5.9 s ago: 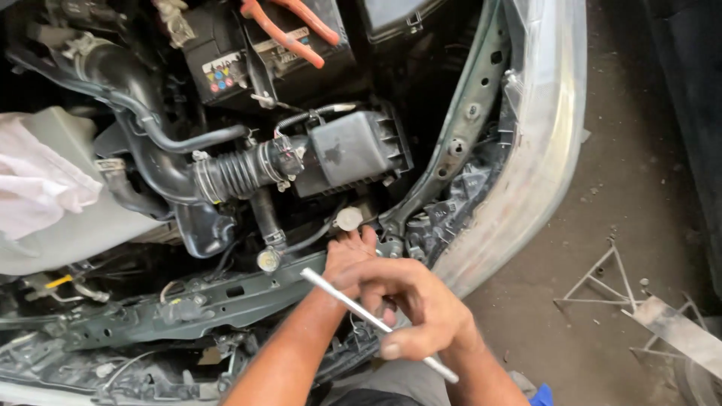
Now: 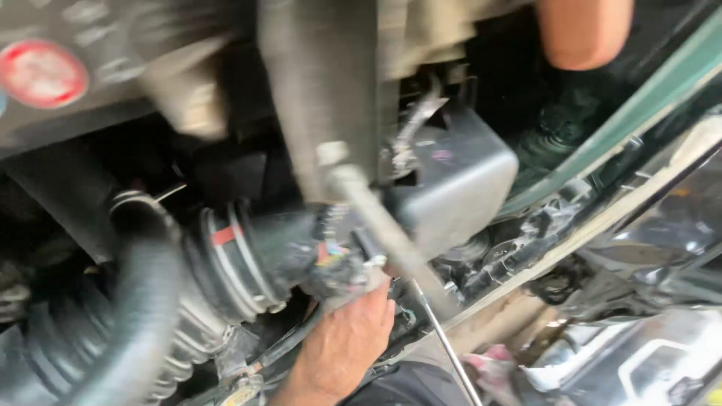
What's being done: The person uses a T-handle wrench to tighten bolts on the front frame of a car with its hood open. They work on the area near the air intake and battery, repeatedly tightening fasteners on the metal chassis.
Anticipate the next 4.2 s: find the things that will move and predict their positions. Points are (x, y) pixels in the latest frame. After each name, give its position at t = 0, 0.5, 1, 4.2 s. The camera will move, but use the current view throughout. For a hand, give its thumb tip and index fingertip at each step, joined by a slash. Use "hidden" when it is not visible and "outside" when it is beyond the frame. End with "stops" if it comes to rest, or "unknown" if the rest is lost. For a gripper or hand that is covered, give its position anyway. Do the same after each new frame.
left hand: (385, 297)/(376, 270) (376, 301)/(377, 274) (374, 290)/(361, 269) (350, 297)/(351, 264)

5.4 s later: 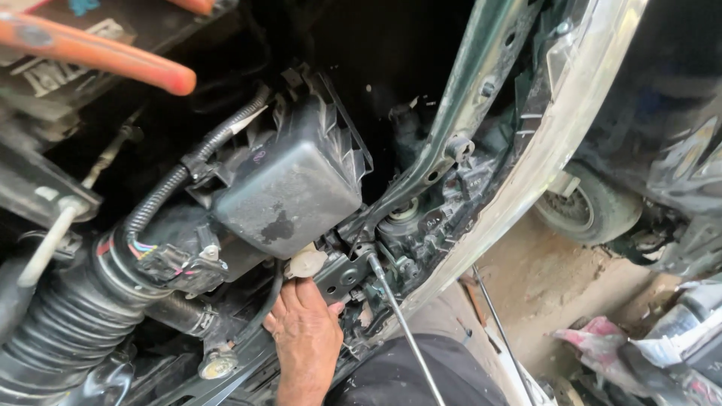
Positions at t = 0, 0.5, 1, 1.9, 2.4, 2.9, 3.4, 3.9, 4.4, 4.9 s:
silver T-handle socket wrench: hidden hidden (440, 358) (466, 402) outside (463, 375) (464, 368) (470, 394) (482, 346) (493, 320)
left hand: (340, 310)/(304, 272) (380, 318)/(337, 275) (470, 323)/(433, 328) (468, 318)/(440, 305) (467, 321)/(445, 305) (479, 332)/(439, 322) (547, 398)/(502, 372) (523, 370)/(498, 366) (524, 373)/(493, 362) (513, 359)/(498, 352)

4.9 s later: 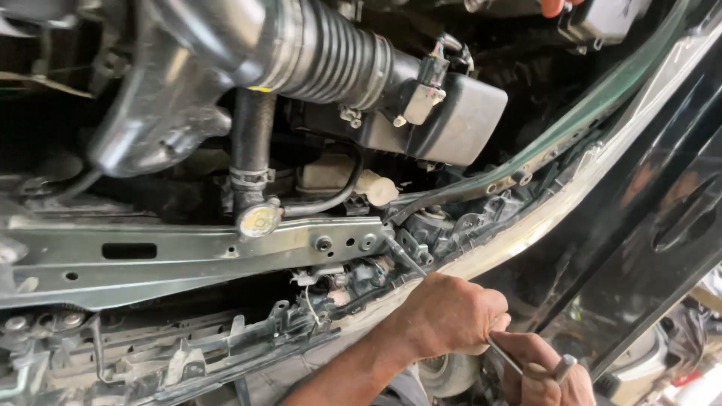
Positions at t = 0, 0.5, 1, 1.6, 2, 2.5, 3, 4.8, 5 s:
silver T-handle socket wrench: (468, 318) (456, 344) (422, 330) (443, 296) (481, 294) (501, 305) (487, 308) hidden (588, 47)
left hand: (506, 321)/(487, 323) (514, 323)/(479, 326) (416, 270)/(404, 213) (379, 258)/(367, 194) (368, 254)/(364, 194) (352, 254)/(349, 197) (341, 242)/(340, 192) (351, 249)/(342, 189) (348, 244)/(340, 185)
right hand: (519, 365)/(500, 349) (520, 387)/(493, 377) (478, 391)/(466, 381) (490, 332)/(475, 312) (493, 345)/(492, 290) (498, 362)/(492, 343) (504, 336)/(514, 329) unknown

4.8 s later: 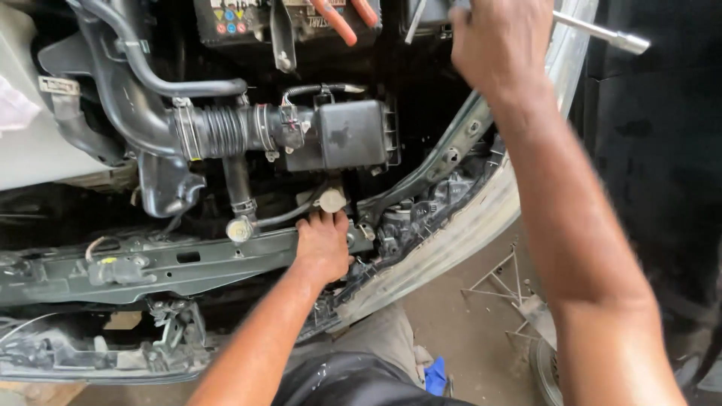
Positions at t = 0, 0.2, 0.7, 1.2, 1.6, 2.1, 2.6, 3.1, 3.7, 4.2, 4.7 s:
left hand: (349, 256)/(335, 207) (346, 252)/(331, 204) (336, 251)/(335, 204) (340, 243)/(336, 202) (342, 242)/(339, 204) (344, 241)/(338, 204) (343, 245)/(338, 202) (345, 241)/(338, 201) stops

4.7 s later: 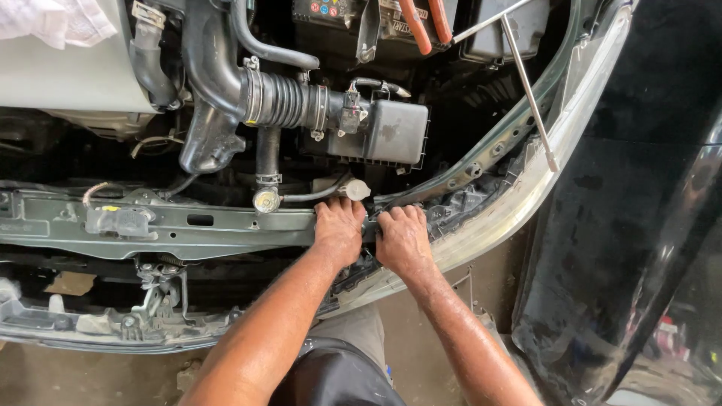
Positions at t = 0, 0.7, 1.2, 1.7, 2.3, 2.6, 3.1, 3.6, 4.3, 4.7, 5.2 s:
right hand: (378, 236)/(384, 228) (376, 233)/(379, 225) (381, 228)/(380, 224) (380, 228)/(383, 222) (378, 224)/(378, 220) (375, 226)/(380, 221) (358, 237)/(380, 223) stops

